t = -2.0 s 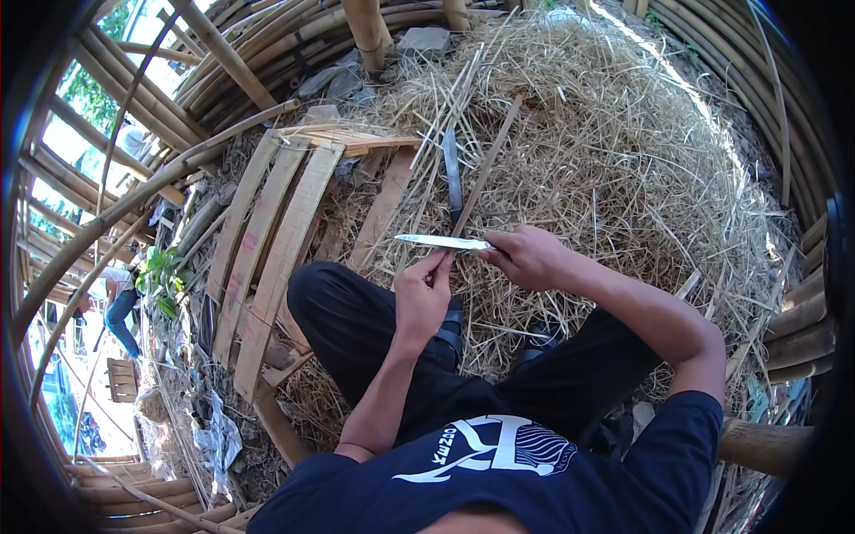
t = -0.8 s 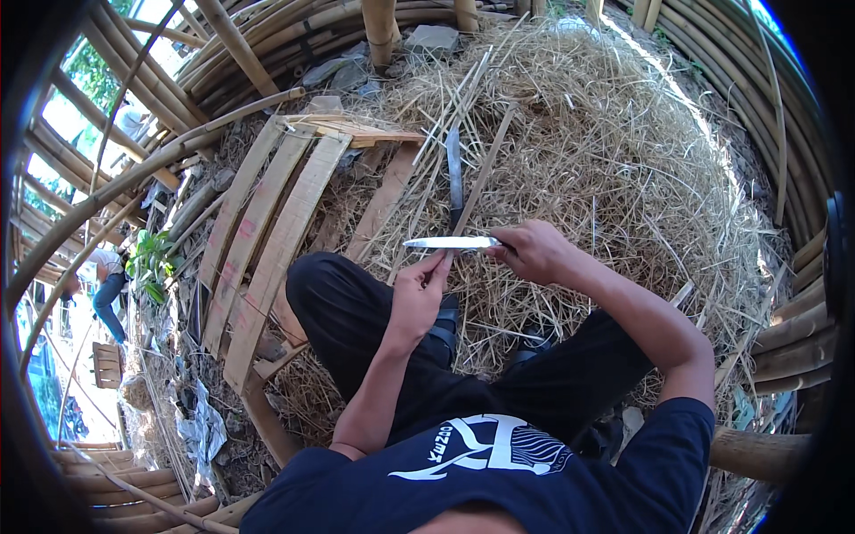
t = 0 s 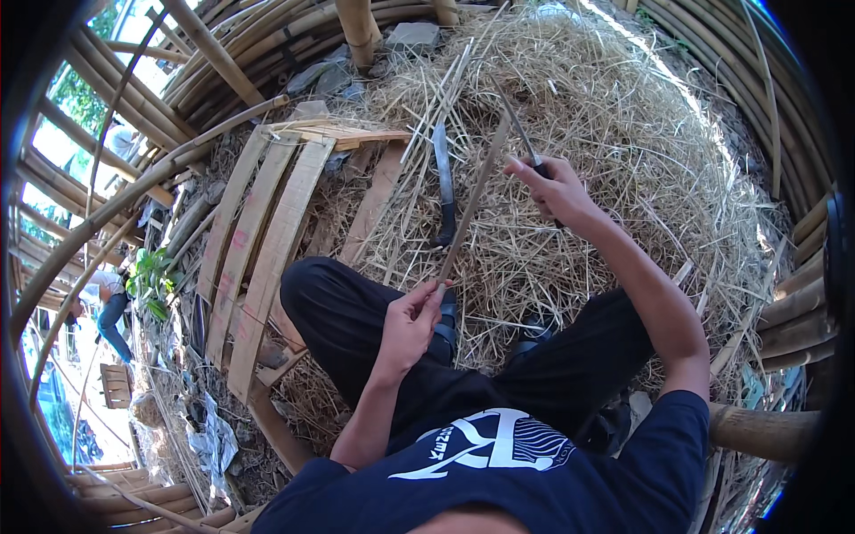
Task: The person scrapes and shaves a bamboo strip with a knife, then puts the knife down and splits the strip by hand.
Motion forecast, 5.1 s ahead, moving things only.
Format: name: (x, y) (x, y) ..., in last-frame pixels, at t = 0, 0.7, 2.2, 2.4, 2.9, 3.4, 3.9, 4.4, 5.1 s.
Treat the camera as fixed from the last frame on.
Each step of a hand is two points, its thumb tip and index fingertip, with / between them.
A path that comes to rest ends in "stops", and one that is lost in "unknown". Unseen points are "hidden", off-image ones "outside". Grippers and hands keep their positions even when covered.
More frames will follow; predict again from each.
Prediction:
small knife with black handle: (525, 142) (480, 192) (455, 231) (445, 254) (444, 255) (543, 117) (515, 152) (507, 194) (459, 240)
long bamboo strip: (466, 220) (469, 207) (478, 194) (467, 188) (460, 185) (458, 204) (479, 218) (467, 220) (463, 201)
left hand: (439, 292)/(450, 283) (440, 290)/(446, 271) (440, 281)/(451, 283) (438, 270)/(447, 269) (443, 260)/(450, 251) (436, 286)/(443, 284) (463, 272)/(471, 261) (451, 287)/(462, 282) (441, 265)/(438, 266)
right hand: (517, 162)/(519, 186) (504, 200)/(516, 215) (479, 243)/(495, 246) (470, 259)/(485, 260) (468, 262)/(484, 259) (560, 143)/(561, 156) (496, 176)/(499, 203) (489, 194)/(502, 211) (479, 243)/(496, 241)

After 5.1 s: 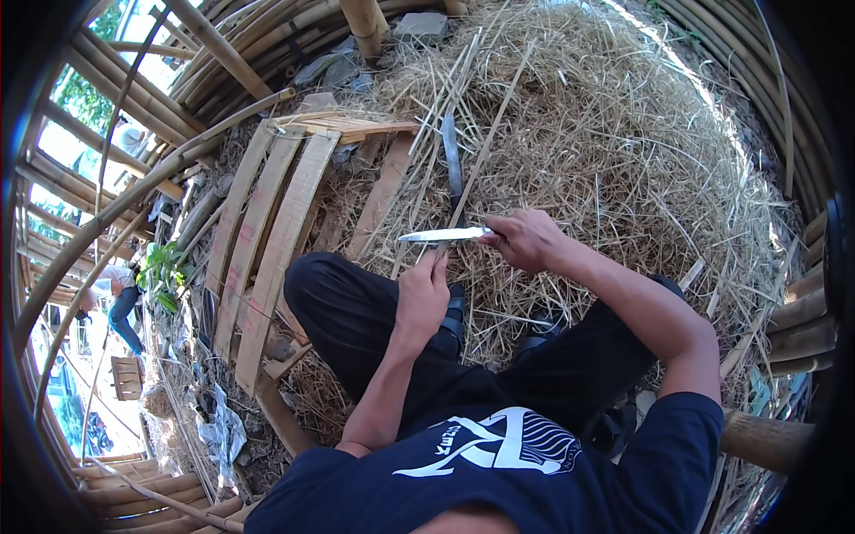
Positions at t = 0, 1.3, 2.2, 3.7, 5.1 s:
small knife with black handle: (462, 234) (455, 227) (462, 225) (462, 209) (583, 134)
long bamboo strip: (466, 194) (436, 223) (447, 215) (453, 218) (536, 147)
left hand: (444, 259)/(441, 260) (427, 259)/(442, 248) (437, 255)/(441, 235) (399, 278)/(406, 251) (509, 207)/(512, 180)
right hand: (483, 236)/(501, 234) (477, 226)/(493, 223) (486, 223)/(503, 223) (480, 221)/(477, 186) (530, 158)/(504, 173)

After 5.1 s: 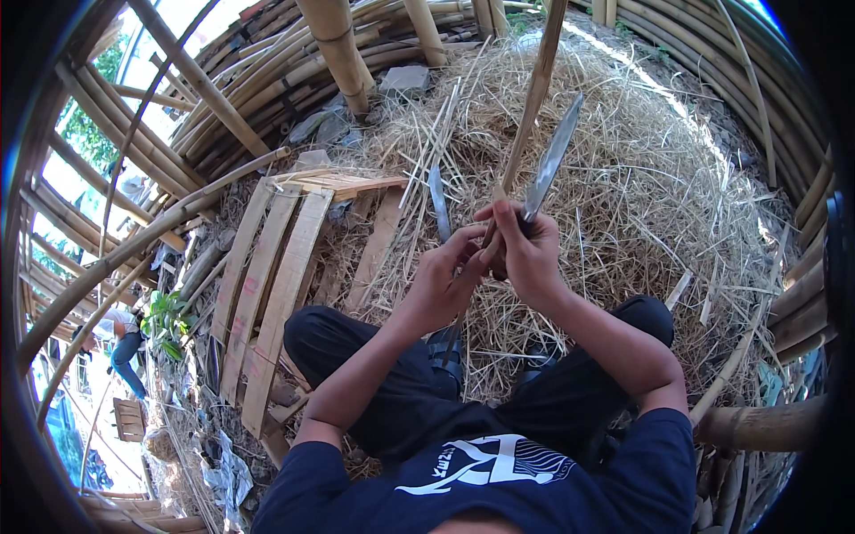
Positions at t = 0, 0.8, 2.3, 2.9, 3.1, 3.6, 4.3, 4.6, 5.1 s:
small knife with black handle: (545, 176) (547, 158) (457, 229) (473, 262) (472, 262) (468, 261) (470, 246) (473, 254) (479, 234)
long bamboo strip: (505, 194) (491, 228) (437, 254) (456, 274) (452, 279) stops
left hand: (486, 252)/(488, 227) (468, 273)/(476, 276) (429, 266)/(446, 270) (442, 298)/(459, 299) (445, 297)/(462, 300) (443, 295)/(458, 297) (441, 297)/(456, 298) (442, 302)/(457, 304) (438, 312)/(453, 316)
right hand: (499, 206)/(478, 221) (524, 173)/(512, 193) (476, 237)/(498, 237) (474, 286)/(500, 285) (473, 280)/(497, 284) (474, 286)/(497, 285) (492, 258)/(504, 259) (488, 274)/(502, 276) (500, 248)/(513, 250)

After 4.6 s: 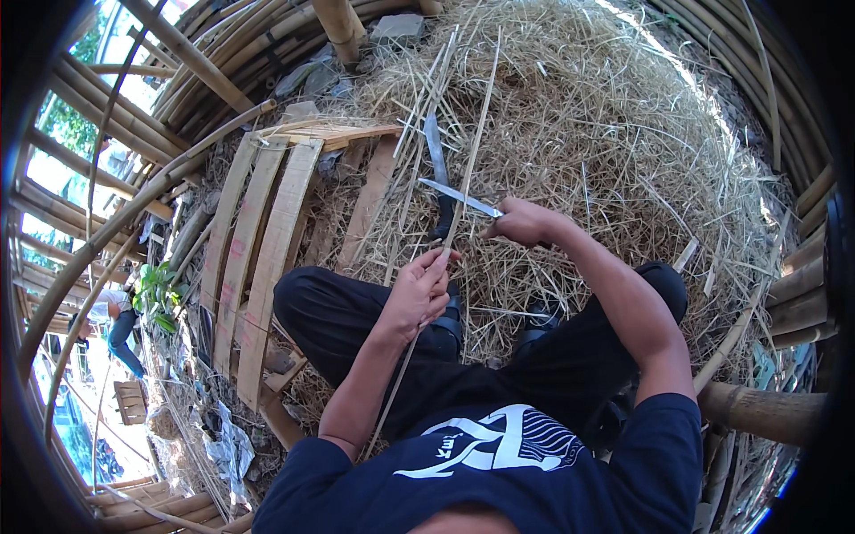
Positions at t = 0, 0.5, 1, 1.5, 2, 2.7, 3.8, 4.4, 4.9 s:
small knife with black handle: (476, 204) (481, 184) (519, 136) (453, 211) (472, 182) (478, 167) (429, 244) (437, 230) (445, 218)
long bamboo strip: (452, 231) (449, 236) (464, 238) (439, 226) (437, 228) (462, 228) (435, 223) (431, 218) (429, 237)
left hand: (444, 256)/(460, 259) (440, 267)/(456, 271) (434, 297)/(452, 299) (430, 267)/(442, 265) (430, 264)/(444, 259) (446, 277)/(460, 278) (424, 265)/(435, 276) (420, 259)/(433, 271) (418, 261)/(430, 270)
right hand: (492, 226)/(505, 228) (504, 199)/(517, 202) (524, 167)/(535, 179) (469, 228)/(488, 227) (481, 204)/(493, 215) (470, 195)/(481, 212) (456, 250)/(474, 243) (457, 245)/(478, 247) (460, 224)/(483, 226)

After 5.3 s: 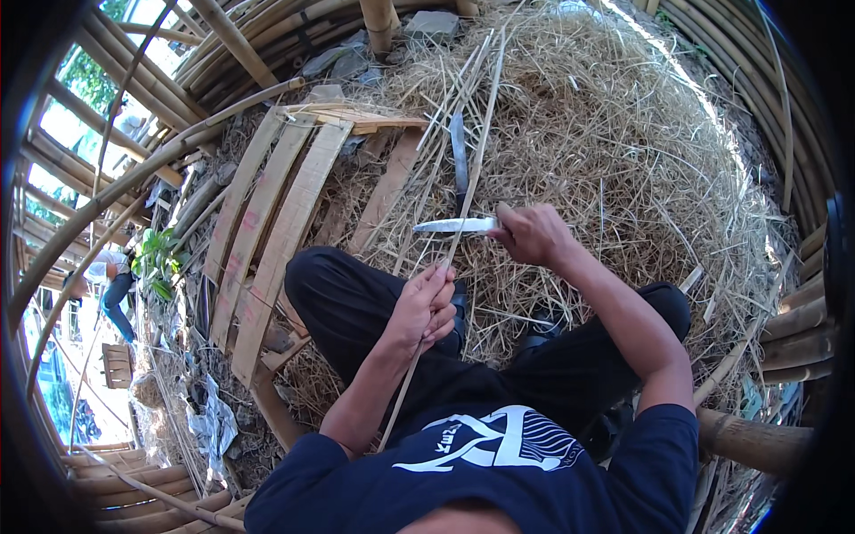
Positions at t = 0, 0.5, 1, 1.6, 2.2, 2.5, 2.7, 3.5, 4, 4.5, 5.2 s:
small knife with black handle: (472, 224) (484, 221) (478, 221) (485, 215) (487, 219) (480, 219) (468, 222) (463, 239) (506, 208) (507, 196) (512, 176)
long bamboo strip: (457, 234) (462, 253) (457, 244) (464, 253) (469, 238) (458, 252) (460, 221) (466, 225) (503, 217) (499, 211) (496, 227)
left hand: (442, 266)/(454, 277) (447, 283)/(456, 292) (440, 270)/(449, 283) (449, 285)/(456, 297) (437, 301)/(443, 316) (433, 308)/(438, 321) (410, 312)/(414, 323) (403, 345)/(407, 359) (447, 326)/(459, 334) (475, 234)/(486, 257) (478, 223)/(495, 240)
right hand: (485, 231)/(509, 225) (494, 231)/(518, 223) (490, 233)/(512, 256) (494, 222)/(518, 228) (495, 228)/(521, 234) (488, 228)/(518, 237) (487, 233)/(512, 269) (488, 252)/(514, 284) (511, 223)/(526, 217) (524, 203)/(537, 207) (532, 186)/(538, 190)

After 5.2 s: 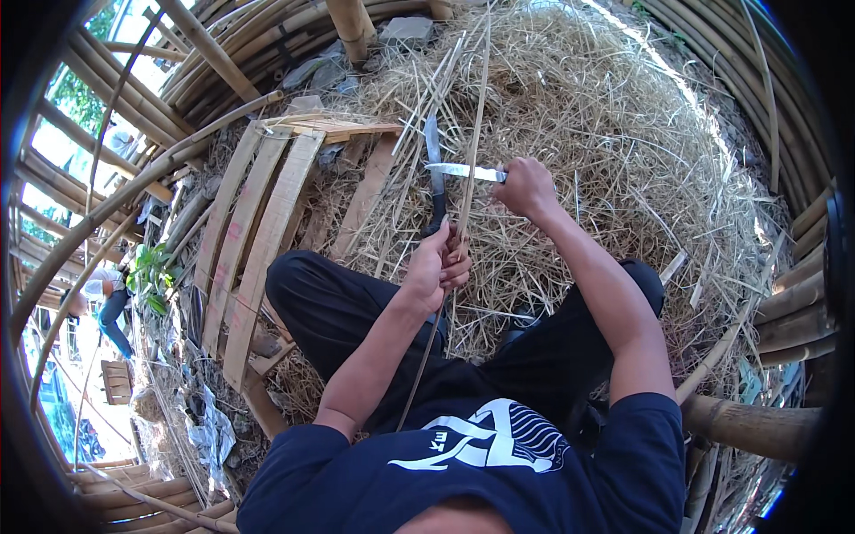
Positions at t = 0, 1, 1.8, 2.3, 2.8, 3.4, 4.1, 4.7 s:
small knife with black handle: (481, 174) (492, 176) (510, 183) (609, 145) (590, 153) (565, 163) (520, 187) (459, 220)
long bamboo strip: (464, 224) (467, 230) (455, 268) (431, 277) (434, 254) (413, 250) (425, 253) (445, 231)
thin bamboo sliver: hidden hidden (458, 278) (503, 314) (509, 303) (503, 276) hidden hidden
left hand: (446, 221)/(463, 237) (464, 244)/(472, 250) (423, 346)/(431, 354) (379, 397)/(389, 405) (401, 342)/(409, 344) (395, 334)/(402, 337) (414, 321)/(423, 314) (451, 262)/(447, 239)
right hand: (501, 182)/(508, 186) (515, 177)/(522, 178) (533, 184)/(535, 184) (608, 157)/(615, 158) (563, 222)/(575, 236) (560, 181)/(562, 182) (668, 69)/(674, 74) (448, 239)/(465, 246)

